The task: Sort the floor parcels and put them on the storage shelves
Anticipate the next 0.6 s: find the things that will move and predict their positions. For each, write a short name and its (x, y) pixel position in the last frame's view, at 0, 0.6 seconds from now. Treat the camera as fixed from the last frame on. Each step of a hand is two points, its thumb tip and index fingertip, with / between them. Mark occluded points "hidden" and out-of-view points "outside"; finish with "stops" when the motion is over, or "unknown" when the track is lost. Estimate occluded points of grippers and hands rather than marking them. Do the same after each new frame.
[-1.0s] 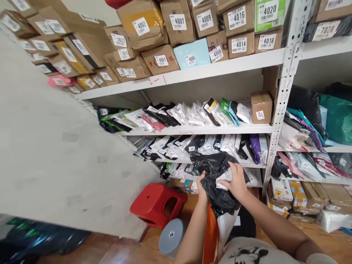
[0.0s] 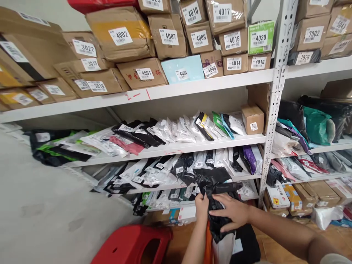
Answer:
black plastic mailer bag: (219, 204) (219, 193)
white plastic mailer bag: (223, 248) (218, 235)
orange plastic mailer bag: (208, 248) (206, 234)
left hand: (207, 189)/(207, 198) (213, 182)/(213, 188)
right hand: (220, 236)/(208, 215) (215, 206)/(212, 175)

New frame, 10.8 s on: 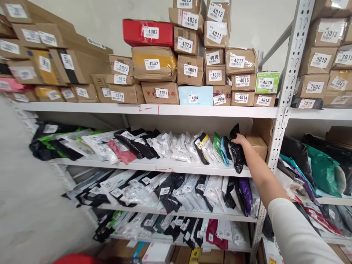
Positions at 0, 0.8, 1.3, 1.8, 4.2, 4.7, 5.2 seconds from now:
right hand: (231, 139)/(236, 134) (242, 148)/(238, 146) (220, 234)/(221, 216) outside unknown

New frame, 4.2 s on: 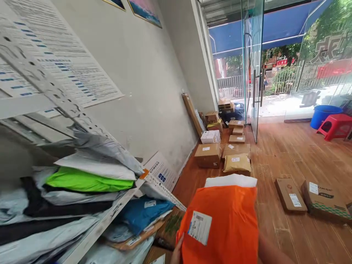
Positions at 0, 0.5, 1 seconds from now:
orange plastic mailer bag: hidden (230, 218) (208, 216)

